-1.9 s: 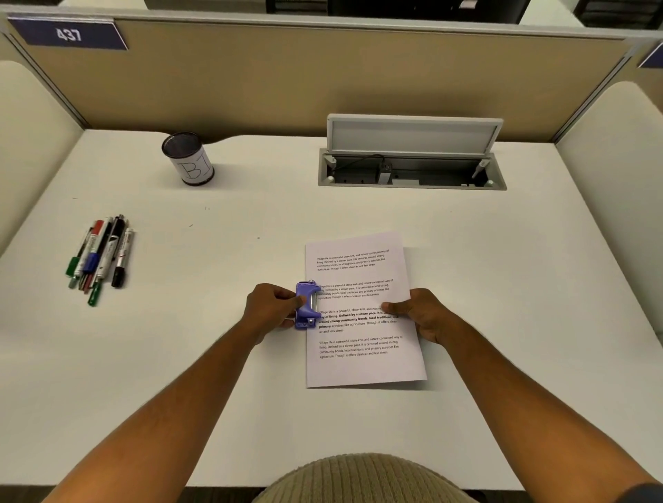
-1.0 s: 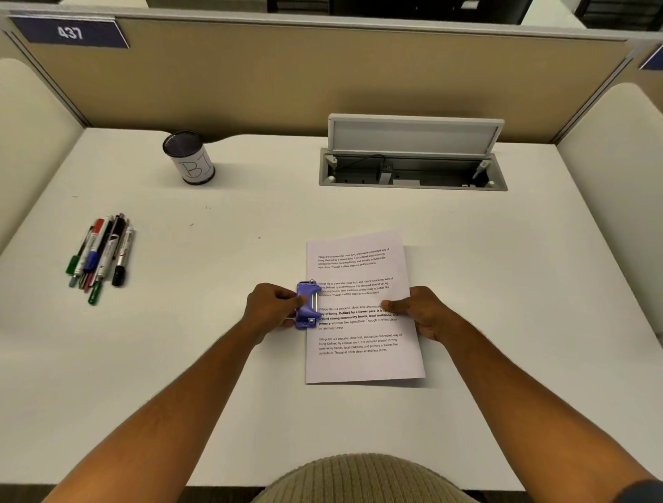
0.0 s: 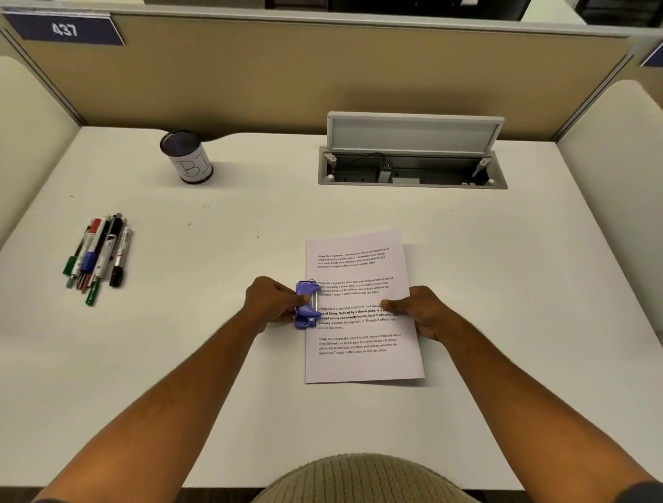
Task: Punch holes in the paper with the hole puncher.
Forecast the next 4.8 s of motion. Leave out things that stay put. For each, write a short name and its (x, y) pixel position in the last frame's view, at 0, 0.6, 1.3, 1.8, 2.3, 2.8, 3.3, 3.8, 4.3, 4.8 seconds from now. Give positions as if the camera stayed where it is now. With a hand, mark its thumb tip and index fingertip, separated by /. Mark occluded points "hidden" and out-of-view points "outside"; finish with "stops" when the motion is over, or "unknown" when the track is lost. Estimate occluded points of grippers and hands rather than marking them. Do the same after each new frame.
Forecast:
printed white paper sheets: (360, 306) (360, 307) (360, 307) (361, 306) (359, 306) (368, 308) (398, 306) (457, 296) stops
right hand: (379, 306)/(379, 298) (379, 307)/(379, 299) (379, 307)/(379, 300) (380, 307)/(379, 299) (380, 308)/(380, 299) (387, 308)/(385, 299) (416, 308)/(414, 300) (473, 298)/(479, 289) (478, 295)/(491, 288) (490, 294)/(503, 290)

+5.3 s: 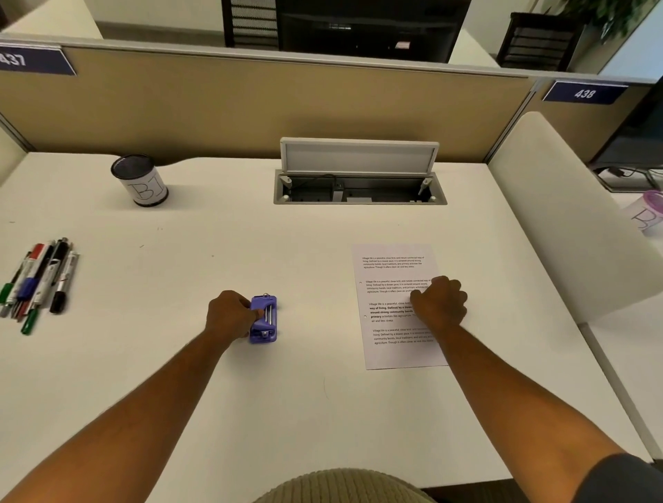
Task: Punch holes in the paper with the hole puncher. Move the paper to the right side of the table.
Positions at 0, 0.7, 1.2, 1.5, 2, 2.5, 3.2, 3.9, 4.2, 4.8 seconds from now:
printed white paper sheets: (405, 304) (405, 304) (401, 304) (404, 303) (405, 300) (406, 251) (406, 246) (407, 227) (375, 249) (383, 253)
purple hole puncher: (263, 318) (298, 306) (326, 296) stops
left hand: (262, 315)/(253, 315) (295, 297)/(288, 286) (368, 321)/(360, 285) (368, 324)/(360, 285) (368, 326)/(358, 286) (364, 244)/(366, 237) (364, 246)/(365, 235) (343, 253)/(341, 241) (309, 241)/(308, 233) (326, 263)/(322, 253)
right hand: (419, 296)/(434, 288) (402, 297)/(413, 289) (417, 298)/(447, 294) (416, 292)/(443, 293) (423, 287)/(427, 284) (438, 255)/(444, 250) (427, 250)/(434, 242) (424, 254)/(421, 246) (450, 251)/(450, 241) (422, 274)/(430, 267)

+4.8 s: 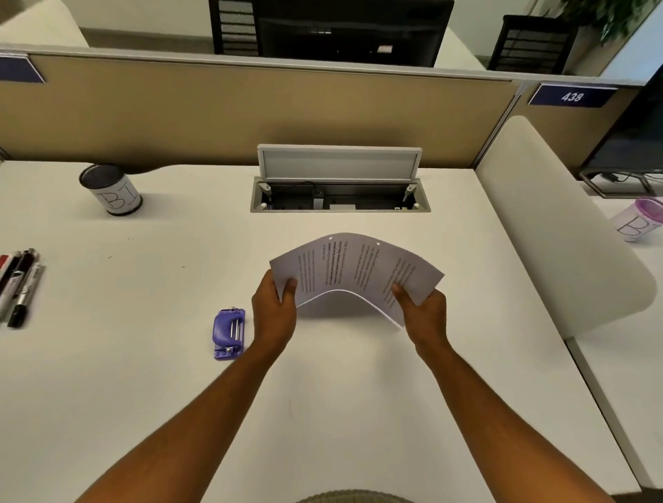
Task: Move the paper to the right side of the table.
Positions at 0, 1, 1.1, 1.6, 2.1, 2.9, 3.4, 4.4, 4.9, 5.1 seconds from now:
printed white paper sheets: (352, 265) (351, 245) (355, 244) (349, 258) (367, 245) (343, 234) (355, 266) (364, 230) (372, 242) (386, 251)
left hand: (291, 277)/(287, 266) (313, 221)/(287, 190) (302, 229)/(253, 201) (299, 266)/(306, 258) (310, 271)/(292, 252) (268, 238)/(272, 237) (294, 274)/(292, 267) (313, 238)/(321, 229) (310, 251)/(317, 249) (330, 255)/(335, 255)
right hand: (394, 287)/(404, 279) (384, 237)/(384, 231) (387, 240)/(389, 232) (375, 273)/(377, 264) (387, 269)/(389, 262) (407, 250)/(418, 235) (394, 289)/(406, 276) (395, 250)/(400, 242) (407, 266)/(411, 259) (433, 268)/(430, 258)

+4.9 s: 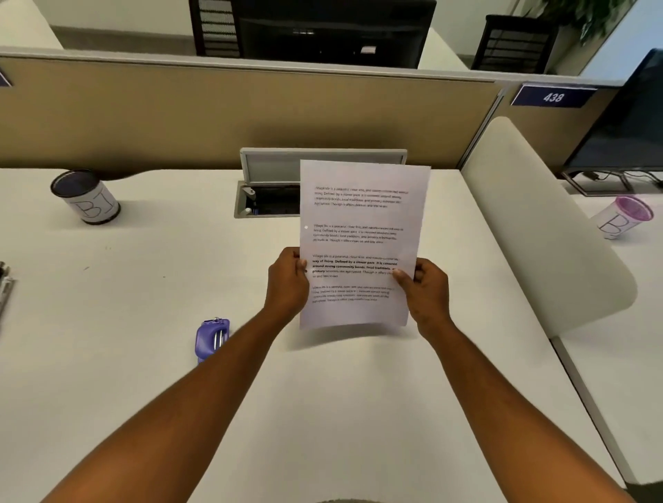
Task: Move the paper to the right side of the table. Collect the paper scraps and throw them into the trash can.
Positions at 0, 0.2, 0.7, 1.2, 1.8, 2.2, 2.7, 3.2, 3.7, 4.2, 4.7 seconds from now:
printed white paper sheets: (359, 247) (374, 256) (398, 264) (402, 273) (401, 272) stops
purple hole puncher: (211, 339) (211, 339) (211, 339) (211, 339) (211, 339) (211, 339) (211, 339) (211, 339) (211, 346) (153, 333) (137, 346)
left hand: (296, 258)/(304, 255) (318, 261)/(322, 260) (358, 270)/(354, 271) (365, 276)/(361, 275) (363, 274)/(361, 275) (363, 274)/(362, 275) (341, 277)/(340, 280) (251, 309)/(235, 294) (208, 332)/(197, 341) (148, 322)/(137, 333) (131, 333)/(118, 340)
right hand: (395, 270)/(399, 264) (422, 272)/(418, 262) (440, 270)/(445, 262) (439, 277)/(444, 270) (442, 273)/(446, 278) (442, 272)/(444, 277) (412, 277)/(414, 271) (329, 323)/(331, 306) (268, 353)/(302, 326) (237, 356)/(272, 325) (263, 339)/(305, 323)

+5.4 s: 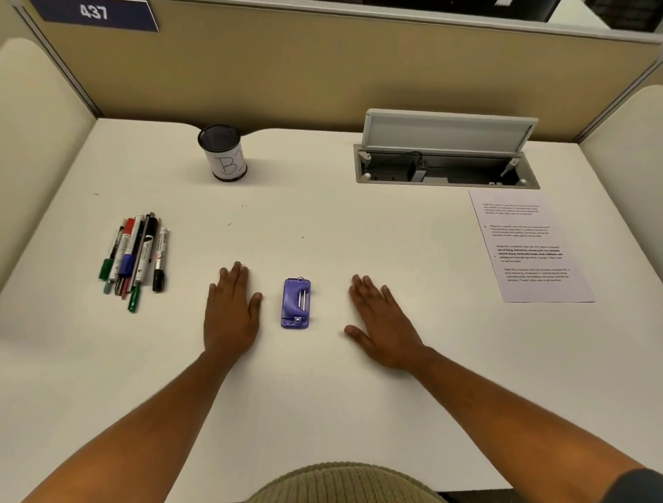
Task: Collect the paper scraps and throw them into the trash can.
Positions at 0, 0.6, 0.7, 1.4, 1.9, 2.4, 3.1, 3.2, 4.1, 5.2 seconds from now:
left hand: (254, 295)/(241, 271) (255, 283)/(236, 256) (255, 279)/(236, 252) (255, 279)/(235, 252) (266, 276)/(249, 251) (264, 278)/(248, 252) (266, 310)/(253, 281) (268, 314)/(255, 284) (271, 318)/(259, 290) (269, 319)/(257, 290)
right hand: (348, 324)/(353, 286) (265, 247)/(258, 223) (252, 248)/(244, 222) (298, 260)/(291, 234) (271, 248)/(267, 220) (289, 258)/(280, 231) (340, 281)/(338, 251) (339, 296)/(335, 263) (353, 334)/(366, 292) (353, 324)/(348, 290)

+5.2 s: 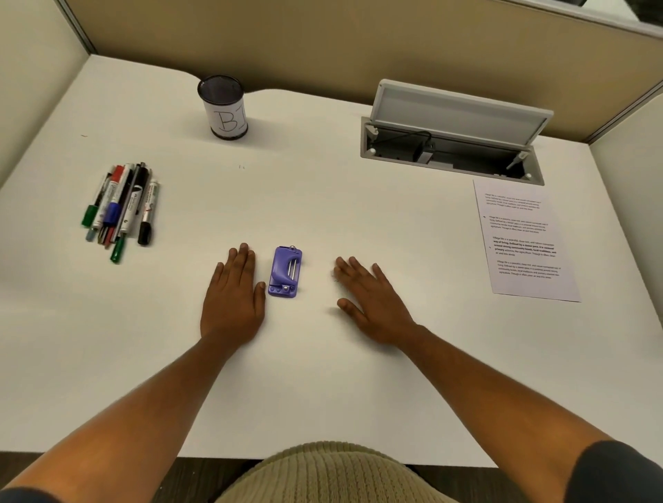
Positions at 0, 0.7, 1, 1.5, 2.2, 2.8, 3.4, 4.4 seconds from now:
right hand: (341, 298)/(341, 265) (337, 303)/(340, 272) (340, 295)/(342, 270) (330, 283)/(331, 273) (336, 277)/(337, 278) (347, 268)/(341, 270) (341, 273)/(340, 275) (351, 265)/(350, 274)

